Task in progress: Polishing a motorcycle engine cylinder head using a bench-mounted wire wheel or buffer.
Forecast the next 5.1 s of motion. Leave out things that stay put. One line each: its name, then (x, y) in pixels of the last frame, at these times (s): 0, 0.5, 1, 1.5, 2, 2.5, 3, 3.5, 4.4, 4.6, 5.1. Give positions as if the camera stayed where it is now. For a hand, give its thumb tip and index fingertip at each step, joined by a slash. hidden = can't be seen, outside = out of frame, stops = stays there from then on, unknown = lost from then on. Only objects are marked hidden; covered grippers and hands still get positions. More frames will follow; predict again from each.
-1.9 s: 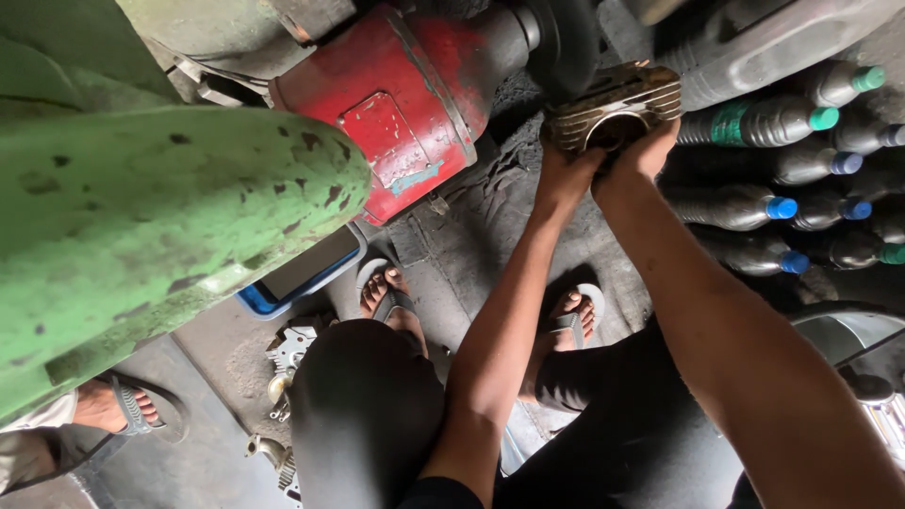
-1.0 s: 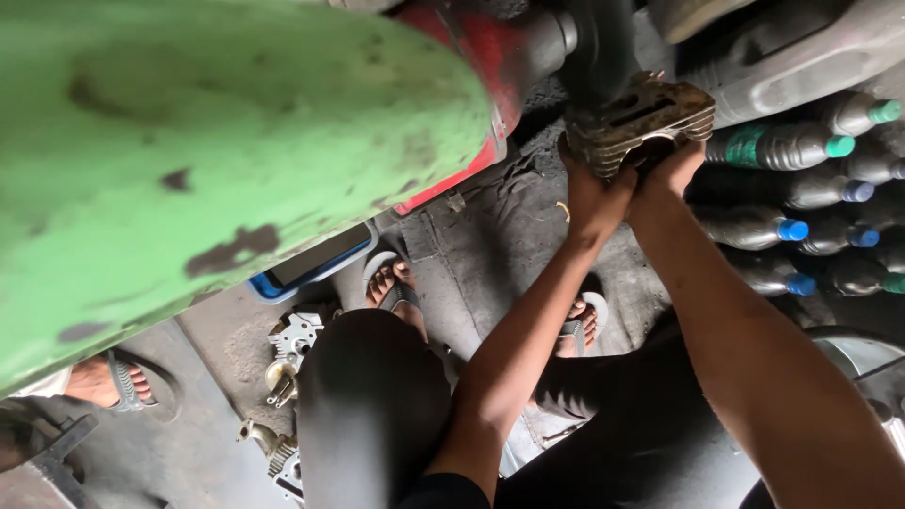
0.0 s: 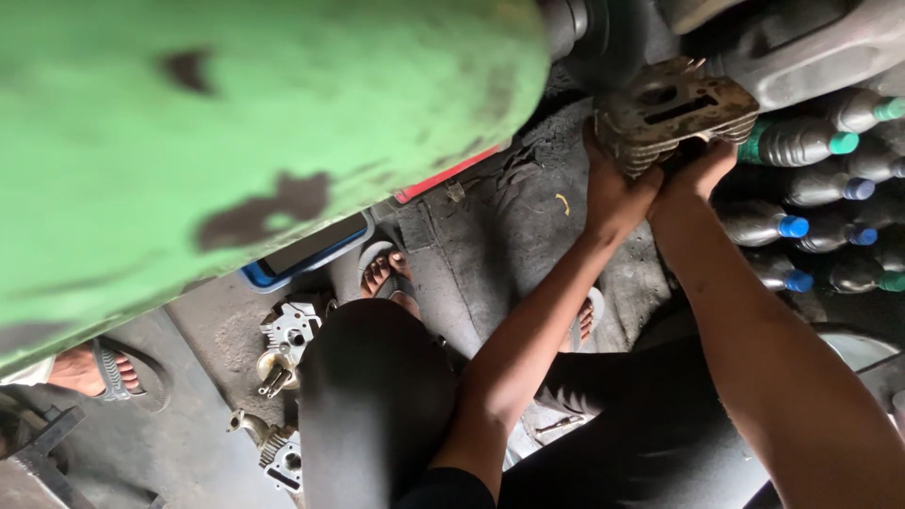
finned metal cylinder head: (673, 119) (661, 117) (654, 117) (658, 115) (638, 121) (621, 132) (663, 114) (616, 139) (700, 159) (684, 172) (616, 135)
left hand: (651, 169)/(583, 111) (641, 162)/(616, 111) (636, 158)/(604, 107) (639, 158)/(602, 103) (628, 163)/(577, 114) (621, 177)/(541, 140) (642, 163)/(576, 109) (626, 188)/(542, 151) (645, 222)/(588, 139) (648, 236)/(621, 123) (641, 179)/(560, 132)
right hand: (727, 123)/(686, 95) (725, 109)/(676, 86) (719, 112)/(674, 88) (718, 108)/(673, 85) (695, 107)/(646, 90) (679, 115)/(631, 103) (716, 121)/(673, 96) (683, 116)/(628, 109) (728, 124)/(664, 121) (731, 137)/(666, 130) (690, 105)/(635, 95)

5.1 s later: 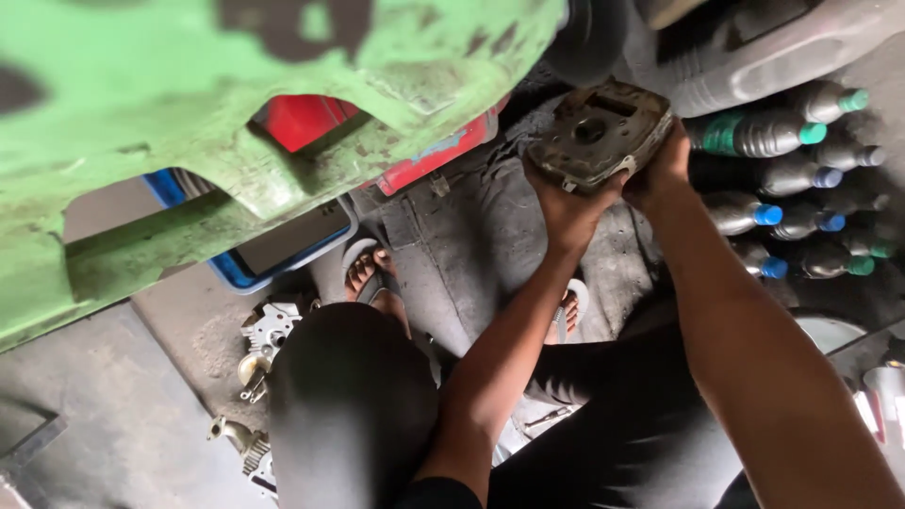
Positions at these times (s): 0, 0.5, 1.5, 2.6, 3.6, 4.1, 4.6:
finned metal cylinder head: (601, 134) (600, 126) (598, 115) (612, 108) (616, 100) (670, 152) (654, 145)
left hand: (626, 178)/(545, 134) (624, 173)/(537, 122) (610, 143)/(572, 106) (622, 134)/(578, 91) (640, 119)/(597, 100) (642, 218)/(585, 143) (673, 207)/(587, 123)
right hand: (671, 103)/(617, 94) (673, 98)/(626, 80) (657, 104)/(622, 84) (683, 105)/(637, 85) (666, 96)/(618, 84) (735, 78)/(675, 82) (717, 97)/(656, 101)

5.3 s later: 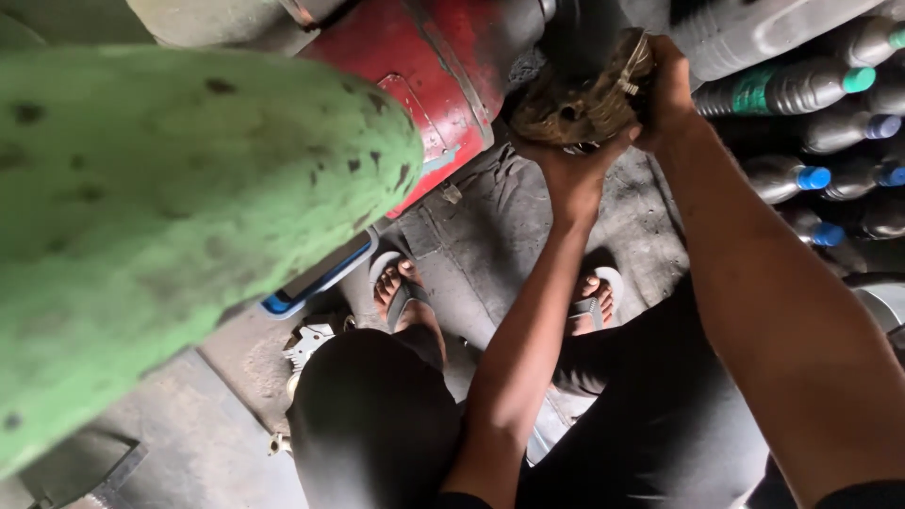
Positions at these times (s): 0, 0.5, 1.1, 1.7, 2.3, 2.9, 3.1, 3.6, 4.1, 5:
finned metal cylinder head: (584, 96) (597, 88) (593, 79) (578, 110) (603, 75) (615, 81) (623, 83) (601, 94) (578, 119) (599, 83)
left hand: (630, 131)/(526, 105) (612, 133)/(586, 82) (625, 123)/(577, 81) (631, 143)/(521, 129) (632, 123)/(556, 75) (642, 129)/(572, 60) (647, 135)/(559, 69) (643, 149)/(522, 111) (638, 160)/(506, 166) (628, 126)/(529, 83)
right hand: (649, 36)/(596, 48) (660, 19)/(615, 31) (662, 23)/(611, 31) (645, 49)/(604, 65) (682, 47)/(632, 43) (700, 69)/(651, 53) (713, 84)/(664, 63) (696, 61)/(636, 48) (654, 61)/(608, 68) (687, 50)/(629, 45)

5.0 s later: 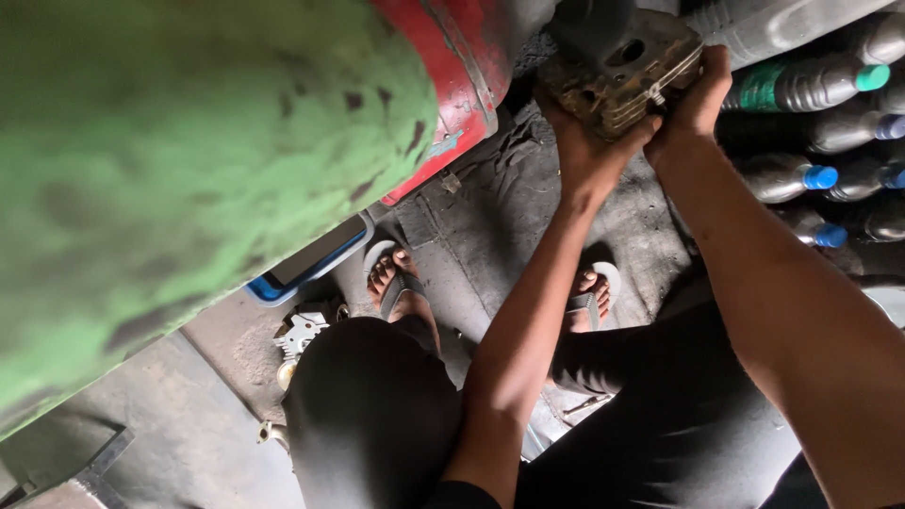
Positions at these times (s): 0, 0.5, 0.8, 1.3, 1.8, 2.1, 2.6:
finned metal cylinder head: (622, 73) (602, 90) (593, 106) (622, 74) (586, 99) stops
left hand: (651, 119)/(549, 71) (643, 138)/(529, 94) (645, 149)/(517, 130) (650, 122)/(553, 72) (632, 128)/(521, 111) (633, 126)/(528, 106) (627, 126)/(522, 114)
right hand: (717, 41)/(655, 34) (695, 50)/(638, 49) (681, 49)/(619, 53) (718, 35)/(657, 25) (663, 51)/(632, 66) (667, 47)/(633, 61) (660, 50)/(629, 67)

